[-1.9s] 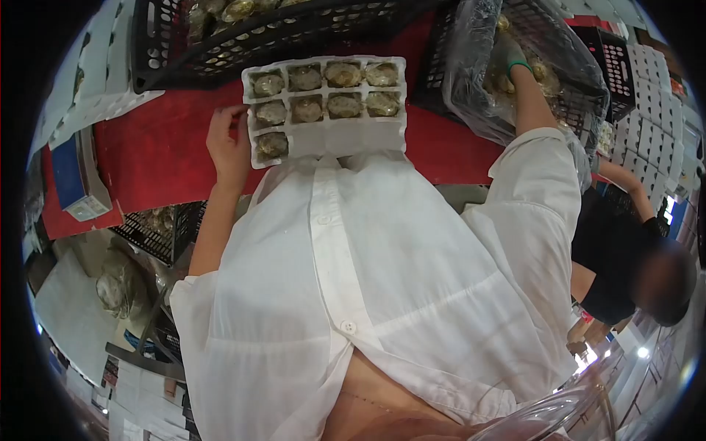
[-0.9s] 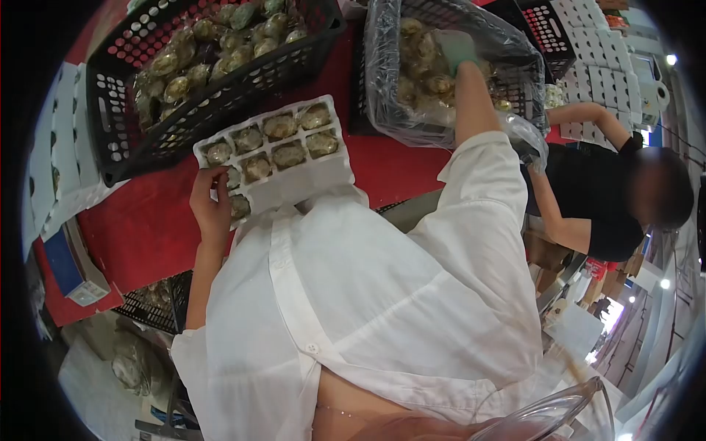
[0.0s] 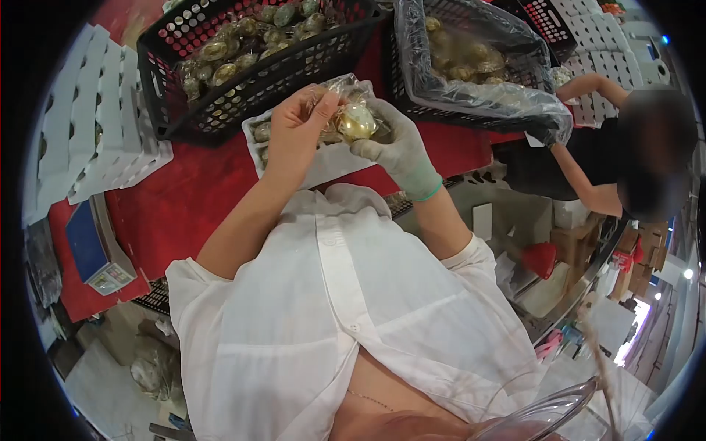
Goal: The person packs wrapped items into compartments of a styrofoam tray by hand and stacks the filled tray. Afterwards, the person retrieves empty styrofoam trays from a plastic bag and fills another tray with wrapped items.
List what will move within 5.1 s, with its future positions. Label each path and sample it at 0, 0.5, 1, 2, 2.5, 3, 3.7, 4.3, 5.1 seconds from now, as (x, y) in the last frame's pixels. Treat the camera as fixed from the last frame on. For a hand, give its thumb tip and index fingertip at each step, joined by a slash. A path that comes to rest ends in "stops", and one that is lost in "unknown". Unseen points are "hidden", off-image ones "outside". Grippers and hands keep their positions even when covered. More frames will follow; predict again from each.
plastic-wrapped egg: (355, 121) (330, 167) (346, 182) (371, 149) stops
plastic-wrapped egg: hidden hidden hidden hidden hidden hidden (216, 46) (222, 37) (329, 130)
left hand: (340, 99)/(344, 104) (320, 129)/(319, 132) (340, 174)/(341, 169) (361, 151)/(359, 148) (362, 153)/(364, 147) (357, 153)/(362, 149) (214, 48)/(207, 34) (216, 48)/(214, 32) (304, 141)/(298, 135)
right hand: (354, 148)/(356, 106) (324, 186)/(323, 147) (346, 199)/(361, 176) (376, 158)/(380, 142) (375, 154)/(374, 143) (375, 151)/(376, 145) (382, 151)/(383, 137) (392, 172)/(391, 163) (330, 142)/(333, 107)

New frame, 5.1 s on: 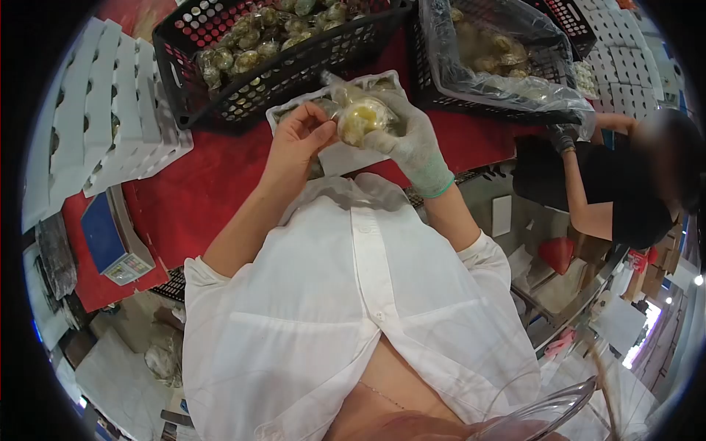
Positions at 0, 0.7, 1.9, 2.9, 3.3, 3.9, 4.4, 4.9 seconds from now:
plastic-wrapped egg: (362, 119) (342, 138) (314, 176) (335, 159) stops
left hand: (336, 129)/(330, 123) (315, 131)/(327, 132) (285, 161)/(286, 160) (324, 165)/(320, 159) (329, 164)/(322, 150) (328, 164)/(328, 145) (323, 161)/(329, 144) (316, 157)/(318, 144)
right hand: (364, 132)/(366, 97) (359, 147)/(352, 128) (321, 197)/(312, 161) (345, 168)/(336, 146) (348, 163)/(336, 148) (345, 161)/(342, 151) (345, 159)/(342, 151) (362, 153)/(357, 139)

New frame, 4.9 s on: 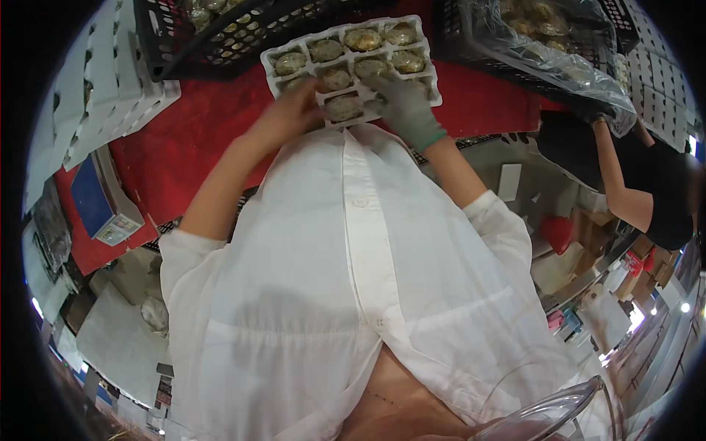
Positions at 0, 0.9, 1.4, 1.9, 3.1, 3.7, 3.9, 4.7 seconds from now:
plastic-wrapped egg: hidden outside hidden hidden (362, 77) (377, 103) (376, 124) (377, 101)
left hand: (315, 105)/(318, 90) outside unknown
right hand: (371, 104)/(366, 88) (341, 110)/(340, 100) unknown

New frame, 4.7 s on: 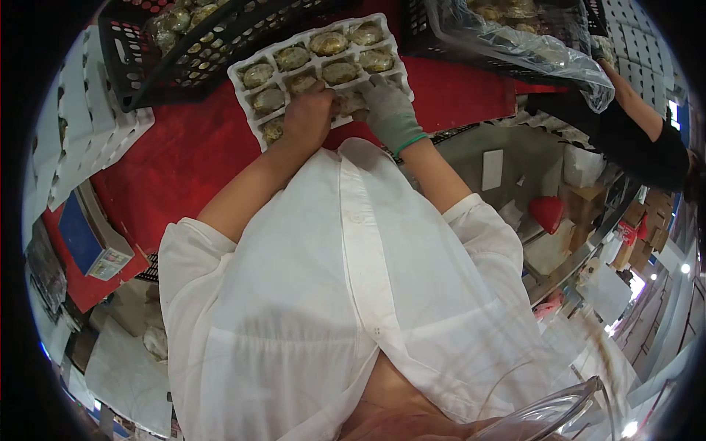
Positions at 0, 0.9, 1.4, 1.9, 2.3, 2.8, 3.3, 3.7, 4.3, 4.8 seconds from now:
white foam compartment tray: (320, 79) (320, 79) (320, 79) (320, 79) (320, 79) (320, 79) (317, 89) (325, 107) (304, 29) hidden
left hand: (334, 109)/(332, 102) (341, 98)/(347, 76) (346, 103)/(345, 80) (270, 99)/(258, 85) (266, 121)/(238, 106) (256, 115)/(252, 108) (247, 121)/(247, 112) (238, 152)/(229, 122) (135, 185)/(136, 114) unknown
right hand: (362, 111)/(360, 90) (361, 100)/(361, 95) (355, 97)/(356, 92) (333, 125)/(327, 109) (321, 116)/(317, 109) (402, 85)/(412, 73) (392, 104)/(389, 109) (398, 148)/(400, 126) (557, 157)/(561, 52) unknown

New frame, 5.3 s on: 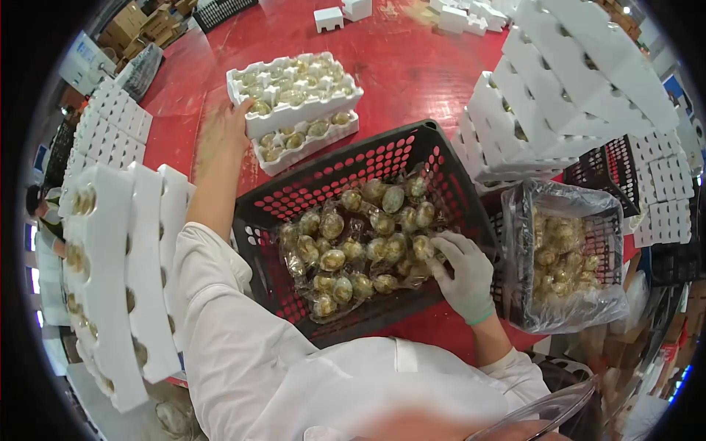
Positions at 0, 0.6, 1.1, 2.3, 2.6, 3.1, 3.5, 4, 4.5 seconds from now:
white foam compartment tray: (295, 88) (300, 110) (302, 109) (302, 109) (302, 109) (302, 109) (302, 109) (302, 109) hidden
left hand: (254, 113)/(246, 97) (249, 121)/(233, 106) (249, 129)/(257, 116) (293, 132)/(289, 121) (293, 131)/(290, 121) (301, 112)/(300, 98) (132, 398)/(108, 401) (247, 413)/(244, 408) (347, 368)/(355, 365)
right hand: (435, 262)/(437, 239) (436, 260)/(439, 243) (423, 308)/(434, 288) (415, 314)/(428, 289) (415, 314)/(430, 288) (417, 317)/(432, 298) (416, 313)/(428, 295) (413, 338)/(427, 313) (430, 397)/(443, 378)

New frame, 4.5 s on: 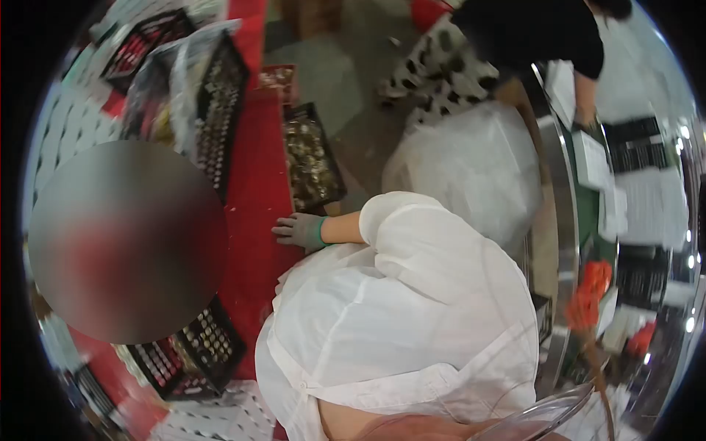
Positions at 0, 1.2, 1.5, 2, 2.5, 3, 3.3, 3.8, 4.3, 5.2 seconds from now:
large clear plastic bag: (466, 171) (466, 171) (466, 171) (466, 171) (466, 171) (483, 175) (498, 167) (485, 161) (483, 158) (496, 151)
stack of empty white foam trays: hidden (433, 196) (433, 196) (433, 196) (433, 196) (433, 196) (433, 196) (433, 196) (464, 201) (463, 208)
left hand: (267, 333)/(263, 326) (311, 198)/(314, 189) (299, 223)/(302, 214) (310, 221)/(311, 211) (453, 174)/(452, 174) (490, 152)/(480, 162) (525, 121)/(527, 122) (487, 129)/(486, 130) (477, 144)/(478, 149) (470, 149)/(471, 153)
right hand: (301, 254)/(279, 242) (442, 228)/(441, 226) (438, 284)/(438, 282) (462, 253)/(459, 253) (507, 191)/(492, 196) (521, 190)/(521, 189) (548, 172)/(547, 169) (511, 144)/(515, 144) (516, 147)/(518, 147) (515, 149)/(513, 151)

